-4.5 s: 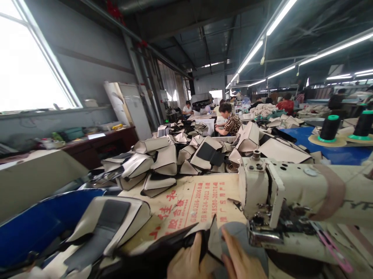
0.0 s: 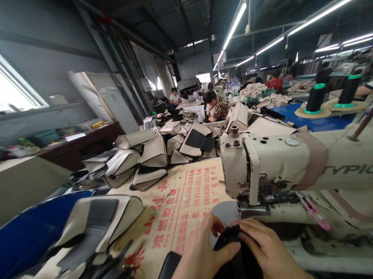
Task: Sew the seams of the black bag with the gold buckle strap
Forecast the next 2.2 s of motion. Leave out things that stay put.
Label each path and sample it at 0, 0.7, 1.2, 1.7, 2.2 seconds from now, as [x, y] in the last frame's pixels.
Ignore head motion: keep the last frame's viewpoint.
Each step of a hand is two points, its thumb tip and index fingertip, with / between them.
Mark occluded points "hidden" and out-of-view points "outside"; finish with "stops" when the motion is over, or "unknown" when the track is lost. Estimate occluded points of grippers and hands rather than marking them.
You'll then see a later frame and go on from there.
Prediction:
black and beige bag with gold buckle strap: [232, 256] [242, 258] [243, 254] [243, 254] [243, 264]
left hand: [232, 244]/[225, 231] [238, 236]/[238, 230] [237, 237]/[244, 232] [238, 233]/[241, 236] [239, 228]/[242, 236]
right hand: [240, 236]/[229, 228] [241, 251]/[239, 246] [242, 247]/[243, 243] [247, 235]/[244, 237] [246, 228]/[247, 239]

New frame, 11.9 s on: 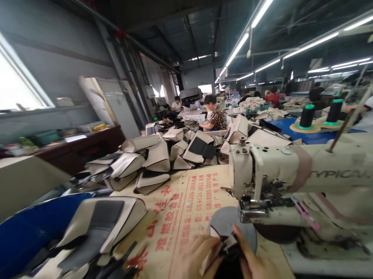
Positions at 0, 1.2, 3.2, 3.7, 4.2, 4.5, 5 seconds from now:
black and beige bag with gold buckle strap: [226, 256] [236, 250] [216, 226] [201, 231] [201, 227] [204, 228] [203, 233]
left hand: [221, 250]/[225, 238] [230, 232]/[236, 236] unknown
right hand: [242, 256]/[233, 227] [246, 240]/[237, 233] [240, 214]/[235, 218] [243, 217]/[240, 219] [245, 213]/[237, 213] [245, 210]/[238, 210] [243, 211]/[239, 210]

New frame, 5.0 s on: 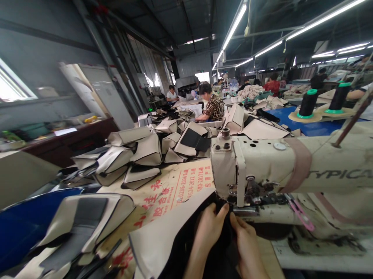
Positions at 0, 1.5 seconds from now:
right hand: [230, 214]/[226, 212] [297, 237]/[294, 231]

